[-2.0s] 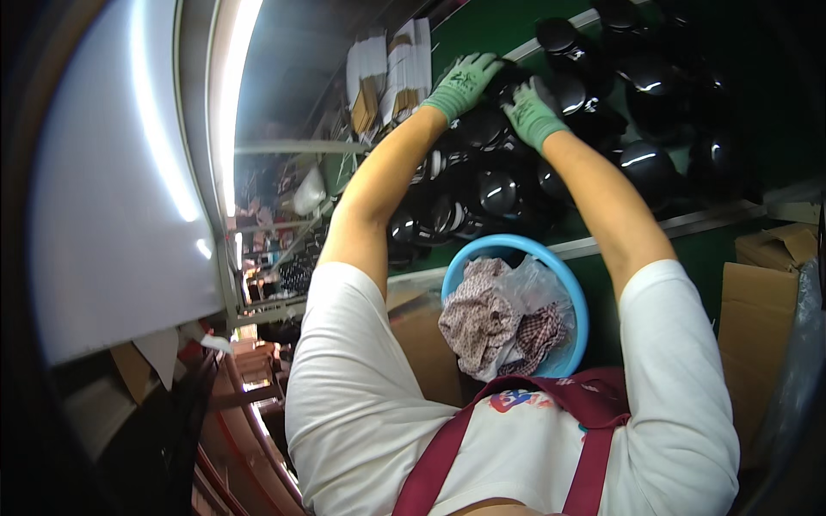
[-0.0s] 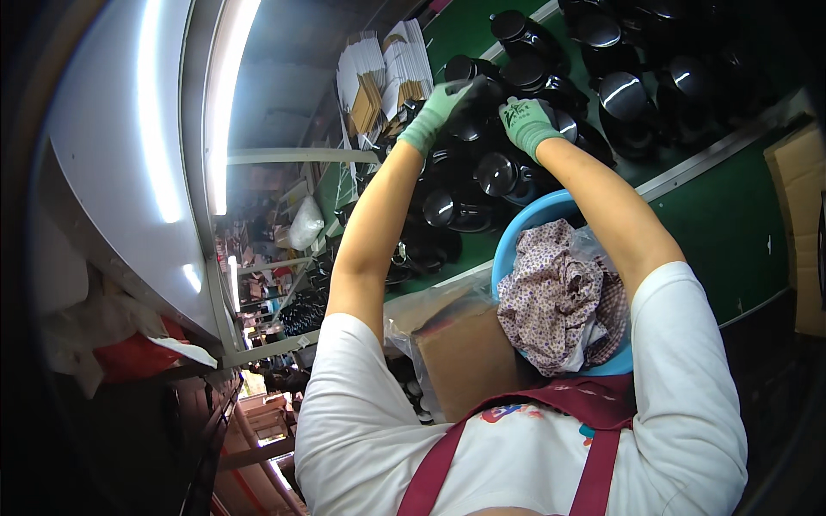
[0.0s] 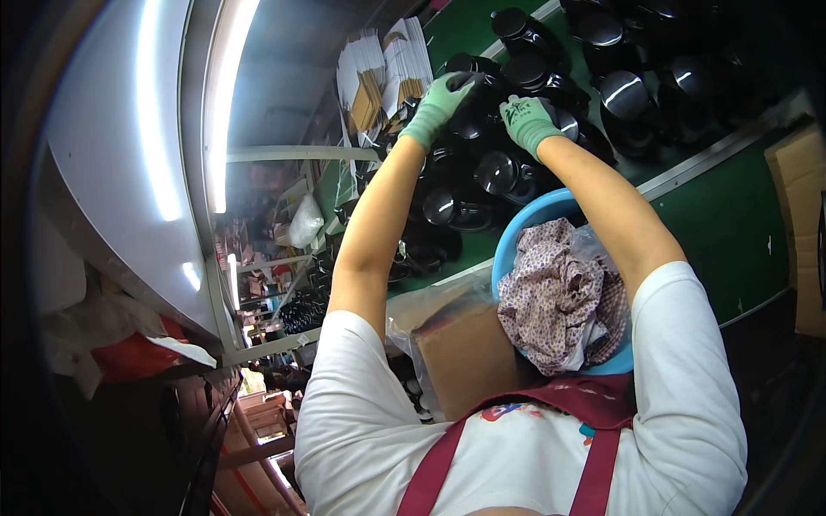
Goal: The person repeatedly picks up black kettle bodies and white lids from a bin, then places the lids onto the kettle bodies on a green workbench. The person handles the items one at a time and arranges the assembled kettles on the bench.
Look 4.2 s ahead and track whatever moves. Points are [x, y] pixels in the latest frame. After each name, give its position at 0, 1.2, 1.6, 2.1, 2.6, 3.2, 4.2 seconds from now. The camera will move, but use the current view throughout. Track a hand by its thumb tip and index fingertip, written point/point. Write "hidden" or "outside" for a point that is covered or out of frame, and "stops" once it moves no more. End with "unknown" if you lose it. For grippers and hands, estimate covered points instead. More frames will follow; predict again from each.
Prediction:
black kettle lid: [496, 172] [512, 153] [518, 161] [507, 159] [512, 165] [466, 177] [487, 163]
left hand: [479, 91]/[468, 82] [510, 186]/[502, 135] [504, 196]/[509, 141] [515, 171]/[494, 144] [508, 198]/[500, 144] [456, 208]/[447, 160] [481, 200]/[460, 184]
right hand: [511, 120]/[508, 113] [543, 183]/[541, 160] [542, 183]/[540, 161] [543, 182]/[541, 160] [549, 184]/[546, 162] [492, 221]/[485, 195] [509, 208]/[504, 198]

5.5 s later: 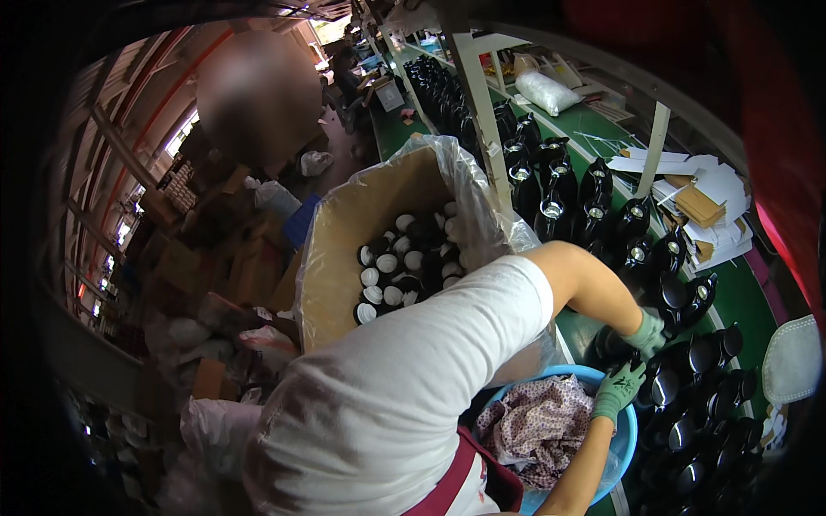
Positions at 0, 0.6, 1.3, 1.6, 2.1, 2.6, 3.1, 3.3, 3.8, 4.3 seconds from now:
black kettle lid: [649, 351] [624, 326] [682, 436] stops
left hand: [628, 337]/[646, 343] [613, 317]/[639, 338] [703, 402]/[731, 394] [708, 403]/[732, 383] [705, 407]/[726, 382] [703, 391]/[732, 392] [706, 407]/[728, 385] [705, 405]/[726, 379] [711, 411]/[721, 379] [718, 405]/[735, 399]
right hand: [616, 366]/[625, 361] [612, 361]/[613, 357] [698, 413]/[708, 415] [695, 414]/[698, 412] stops

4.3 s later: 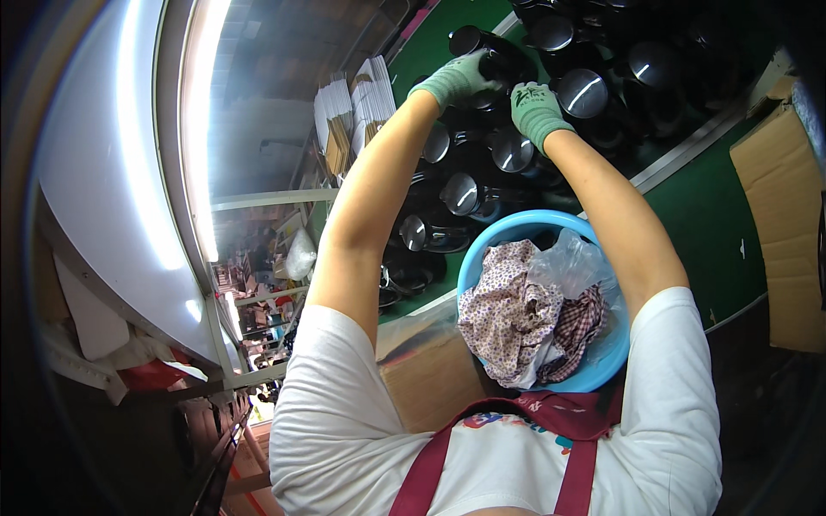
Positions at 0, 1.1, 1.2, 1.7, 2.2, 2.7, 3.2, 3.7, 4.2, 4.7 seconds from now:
black kettle lid: hidden [419, 97] [420, 96] [423, 98] [422, 96] [424, 96] [443, 86] stops
black kettle lid: [582, 93] [582, 93] [582, 93] [582, 93] [582, 93] [582, 93] [582, 93] [575, 91] [571, 67] [577, 83]
left hand: [503, 80]/[498, 50] [426, 99]/[406, 67] [429, 101]/[412, 73] [438, 94]/[432, 88] [428, 92]/[418, 65] [429, 111]/[421, 84] [441, 87]/[442, 50] [575, 121]/[584, 58] [594, 100]/[552, 65] [583, 112]/[574, 66]
right hand: [523, 104]/[526, 96] [468, 114]/[466, 84] [454, 114]/[451, 98] [473, 119]/[468, 107] [472, 119]/[468, 109] [463, 122]/[464, 115] [462, 121]/[457, 112] [601, 132]/[618, 97] [601, 133]/[610, 96] [611, 132]/[617, 95]

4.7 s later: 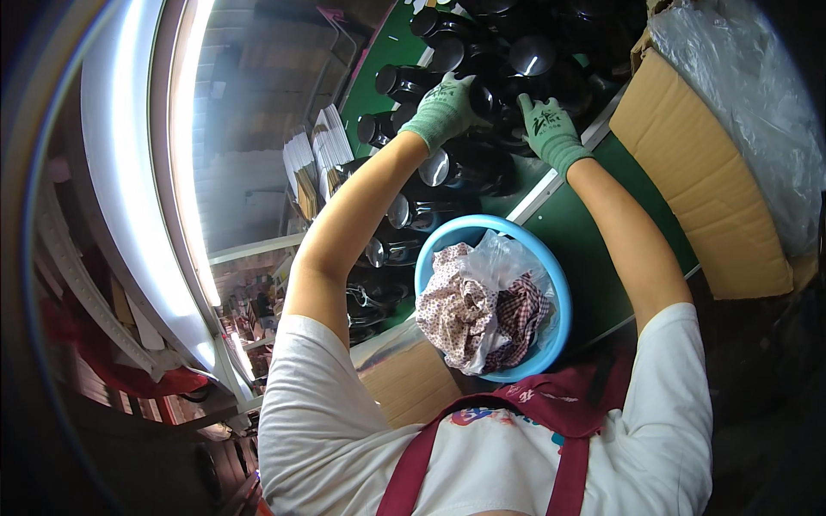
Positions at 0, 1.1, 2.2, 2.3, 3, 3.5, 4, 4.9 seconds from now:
black kettle lid: [480, 99] [496, 77] hidden hidden hidden hidden hidden hidden
left hand: [486, 125]/[475, 84] [503, 99]/[502, 60] [431, 302]/[420, 262] [392, 346]/[375, 312] [320, 362]/[299, 350] [354, 384]/[335, 382] [378, 220]/[381, 215] [406, 181]/[394, 180]
right hand: [524, 134]/[525, 98] [526, 115]/[525, 93] [528, 137]/[524, 102] [473, 194]/[460, 165] [392, 186]/[372, 176] [392, 185]/[369, 168] [390, 184]/[374, 161] [392, 176]/[369, 184]

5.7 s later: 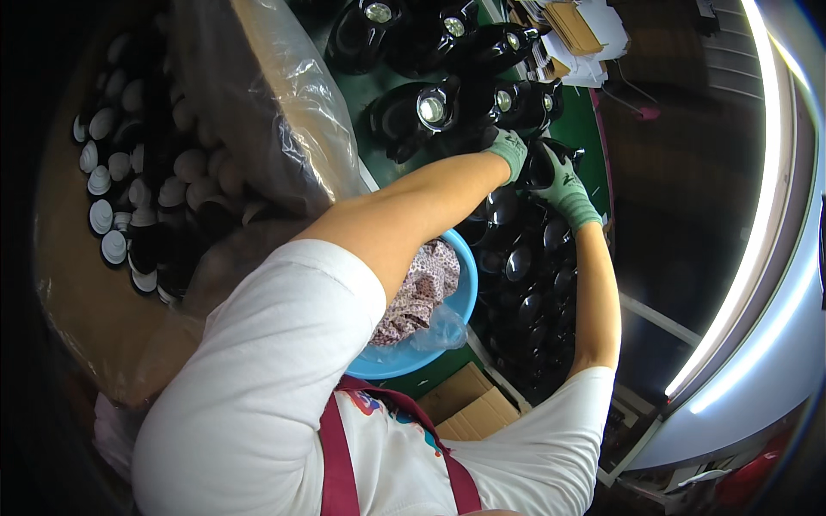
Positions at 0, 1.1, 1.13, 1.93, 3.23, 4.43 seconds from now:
left hand: [510, 178]/[511, 146] [472, 224]/[477, 148] [336, 171]/[327, 65] unknown
right hand: [532, 171]/[553, 144] [499, 156]/[521, 125] [482, 167]/[502, 129] unknown

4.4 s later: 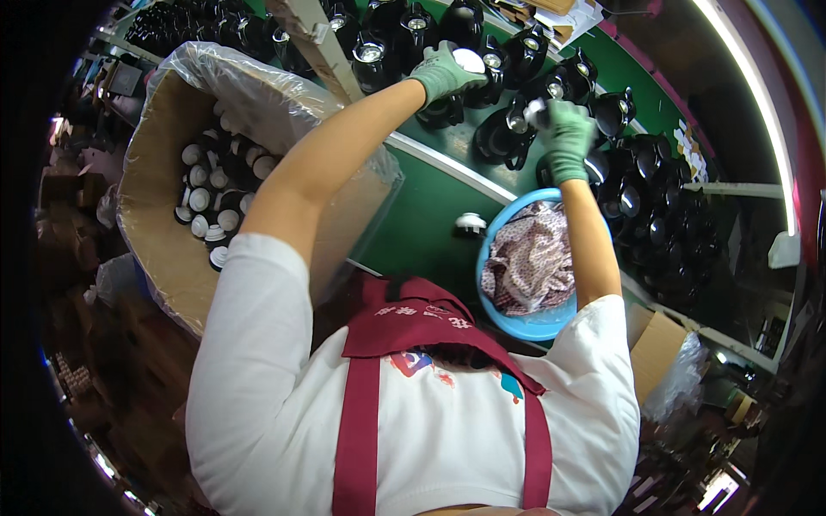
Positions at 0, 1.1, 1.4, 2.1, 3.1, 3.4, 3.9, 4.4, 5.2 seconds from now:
black and white lid: [467, 62] [503, 66] stops
black and white lid: hidden hidden hidden hidden [290, 197] [266, 185] [413, 109] [431, 28] [508, 33]
black and white lid: hidden hidden hidden hidden [316, 162] [292, 163] [553, 123] hidden hidden
black and white lid: hidden hidden hidden hidden hidden hidden [532, 190] [569, 100] [651, 227]
left hand: [487, 86]/[456, 48] [507, 82]/[521, 55] [507, 88]/[506, 54] [258, 203]/[235, 195] [303, 181]/[288, 176] [274, 181]/[269, 184] [387, 129]/[401, 69] [432, 50]/[435, 23] [520, 37]/[525, 42]
right hand: [540, 118]/[548, 112] [518, 186]/[531, 167] [524, 182]/[535, 163] [615, 101]/[628, 84] [331, 192]/[314, 172] [300, 188]/[292, 166] [557, 149]/[512, 115] [583, 83]/[576, 82] [648, 215]/[648, 212]

